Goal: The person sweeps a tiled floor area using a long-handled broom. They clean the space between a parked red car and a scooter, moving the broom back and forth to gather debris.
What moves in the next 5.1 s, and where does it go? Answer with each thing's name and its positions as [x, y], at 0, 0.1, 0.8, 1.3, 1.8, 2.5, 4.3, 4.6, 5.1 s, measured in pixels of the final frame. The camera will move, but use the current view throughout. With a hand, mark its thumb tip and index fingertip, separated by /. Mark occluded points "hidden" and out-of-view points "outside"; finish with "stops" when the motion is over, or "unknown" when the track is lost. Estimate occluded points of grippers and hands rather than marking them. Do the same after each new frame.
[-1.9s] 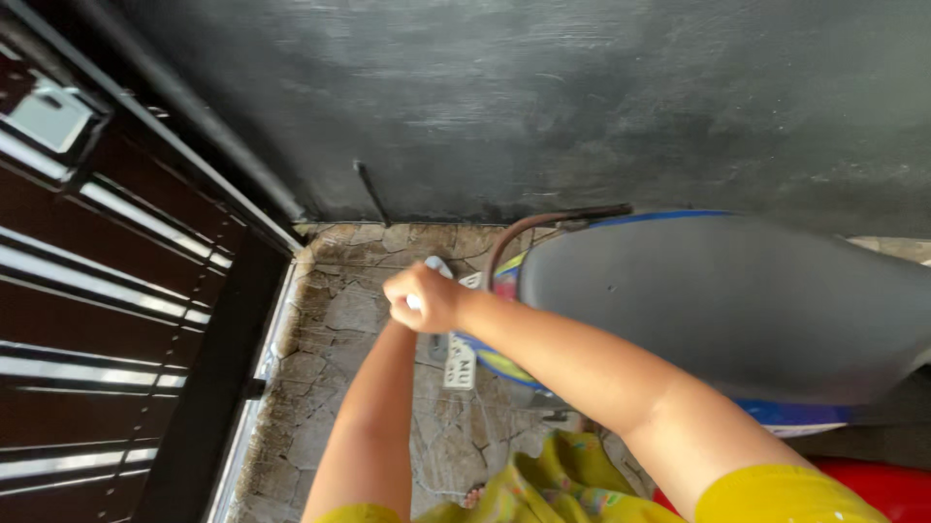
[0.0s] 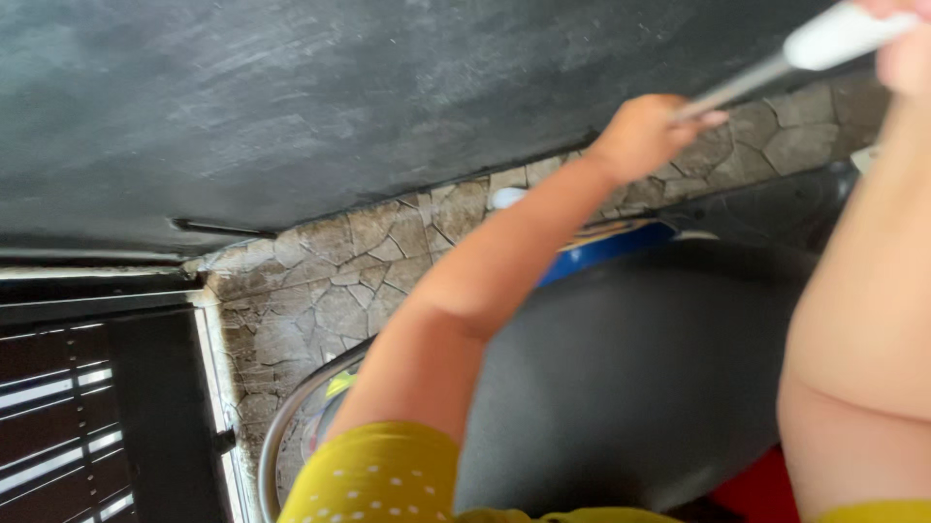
long-handled scrub broom with white head: [681, 116] [597, 150] [613, 184] [442, 254] [508, 233] [615, 205] [539, 168] [322, 245] [426, 211]
left hand: [714, 126]/[683, 133] [616, 158]/[590, 167] [642, 194]/[605, 206] [465, 258]/[461, 252] [533, 244]/[531, 240] [634, 212]/[632, 193] [535, 177]/[536, 168] [376, 228]/[370, 218] [469, 189]/[469, 180]

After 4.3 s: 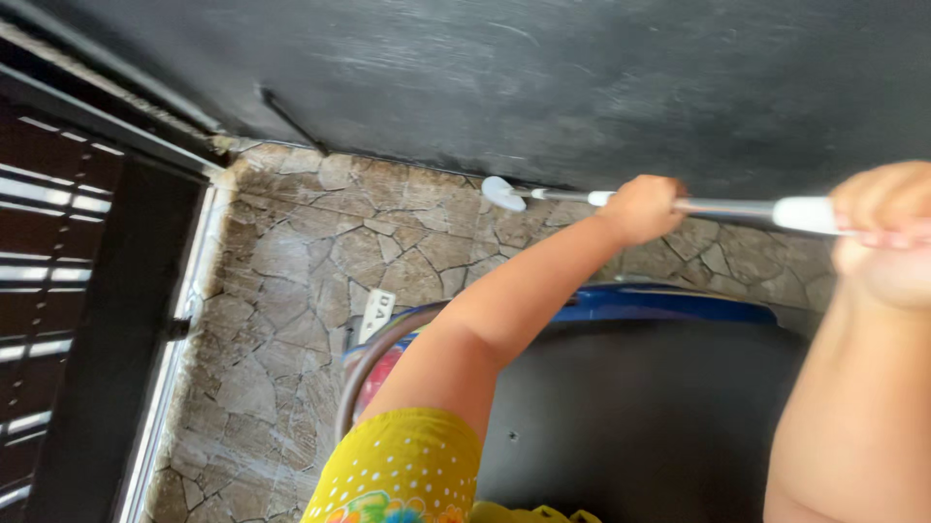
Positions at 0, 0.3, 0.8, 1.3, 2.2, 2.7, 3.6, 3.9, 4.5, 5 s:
long-handled scrub broom with white head: [678, 206] [437, 179] [588, 195] [346, 210] [240, 463] outside outside outside outside outside
left hand: [672, 212]/[672, 206] [461, 187]/[459, 176] [602, 195]/[602, 186] [393, 204]/[393, 196] [330, 400]/[322, 405] outside/[339, 521] outside outside outside outside

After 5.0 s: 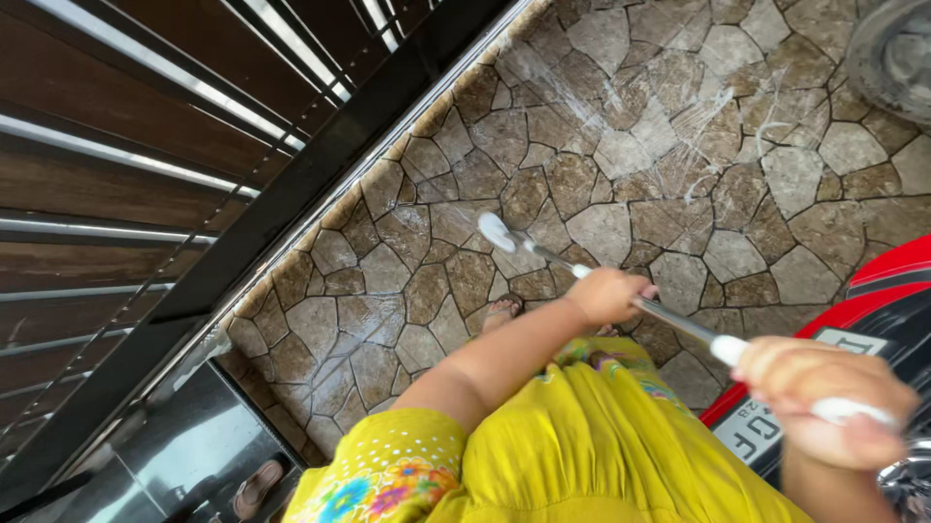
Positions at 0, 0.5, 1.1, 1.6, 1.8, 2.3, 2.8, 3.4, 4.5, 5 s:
long-handled scrub broom with white head: [626, 292] [517, 247] [465, 205] [556, 261] [492, 195] [628, 246] [605, 166] [556, 122] [700, 133] [590, 96]
left hand: [645, 304]/[635, 298] [534, 260]/[536, 249] [497, 221]/[496, 202] [564, 273]/[577, 257] [514, 224]/[512, 191] [645, 263]/[627, 262] [606, 193]/[598, 186] [560, 155]/[565, 142] [687, 182]/[683, 175] [593, 130]/[587, 117]
right hand: [848, 421]/[786, 404] [585, 323]/[577, 329] [518, 256]/[515, 265] [667, 356]/[641, 353] [546, 246]/[536, 252] [754, 307]/[737, 320] [720, 179]/[706, 199] [653, 127]/[646, 147] [900, 104]/[878, 134] [686, 105]/[679, 119]

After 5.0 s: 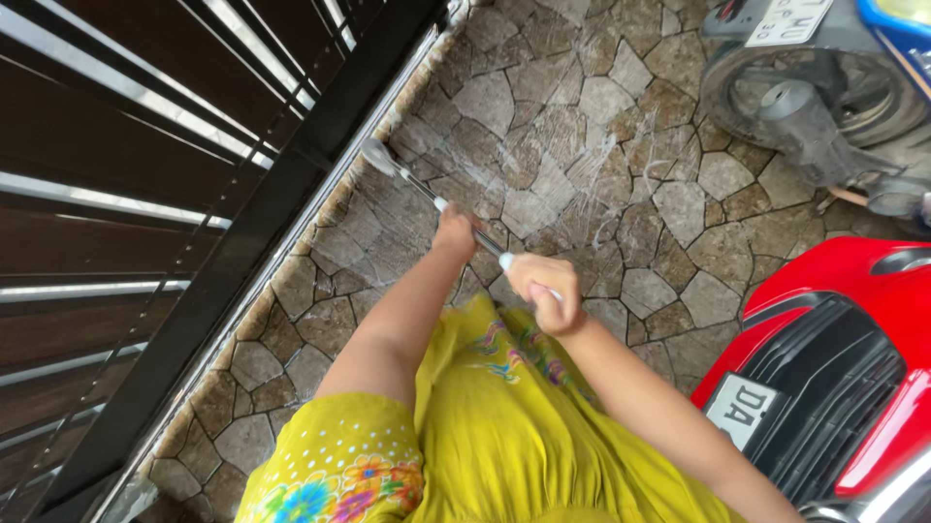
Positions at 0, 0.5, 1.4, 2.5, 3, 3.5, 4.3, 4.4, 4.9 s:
long-handled scrub broom with white head: [468, 230] [535, 255] [639, 361] outside outside outside outside outside outside
left hand: [488, 232]/[481, 217] [538, 272]/[534, 253] [630, 354]/[636, 346] [621, 500]/[615, 487] [538, 458]/[540, 447] outside outside outside outside
right hand: [542, 288]/[540, 295] [638, 334]/[629, 339] [783, 479]/[762, 461] outside outside outside outside outside outside

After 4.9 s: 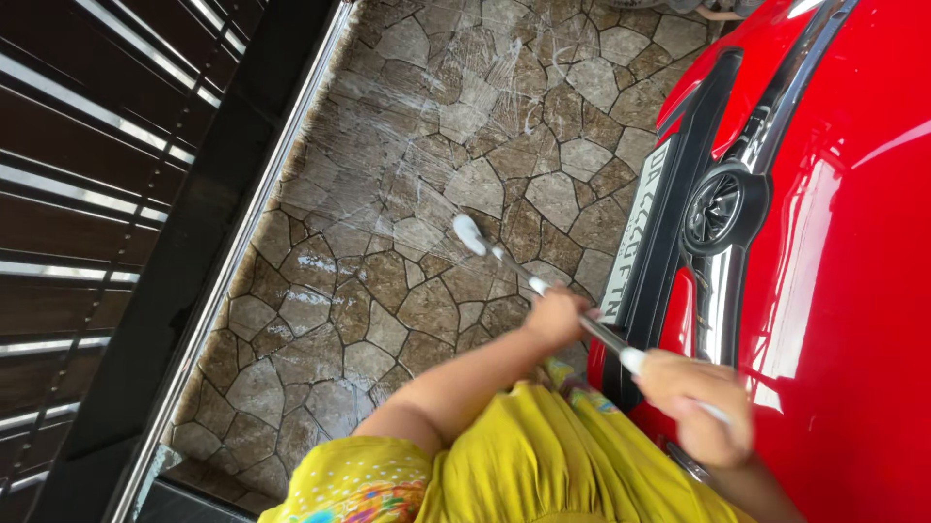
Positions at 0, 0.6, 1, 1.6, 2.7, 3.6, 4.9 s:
long-handled scrub broom with white head: [576, 315] [515, 259] [541, 279] [588, 367] [581, 331] [584, 307] [562, 314]
left hand: [593, 317]/[577, 316] [525, 279]/[524, 264] [561, 292]/[549, 289] [616, 379]/[594, 368] [597, 340]/[584, 337] [579, 316]/[578, 312] [546, 319]/[564, 296]
right hand: [671, 401]/[652, 393] [555, 320]/[550, 326] [580, 350]/[576, 353] [688, 499]/[691, 493] [640, 439]/[644, 448] [611, 405]/[613, 411] [566, 407]/[564, 410]

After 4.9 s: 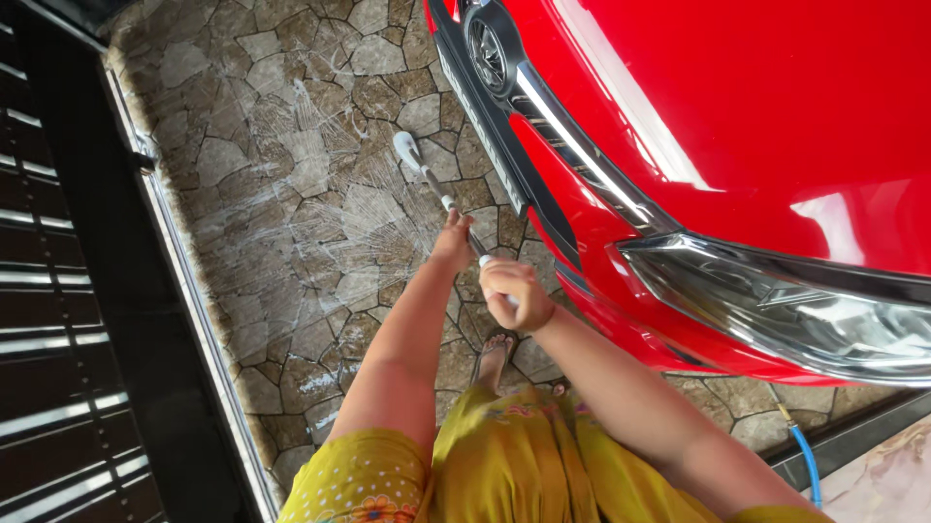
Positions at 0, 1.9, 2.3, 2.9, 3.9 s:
long-handled scrub broom with white head: [465, 230] [558, 327] [474, 253] [601, 473] outside
left hand: [481, 246]/[477, 218] [569, 348]/[570, 341] [487, 261]/[477, 258] [569, 452]/[591, 455] outside
right hand: [496, 287]/[497, 290] [605, 462]/[614, 470] [488, 339]/[495, 345] outside unknown

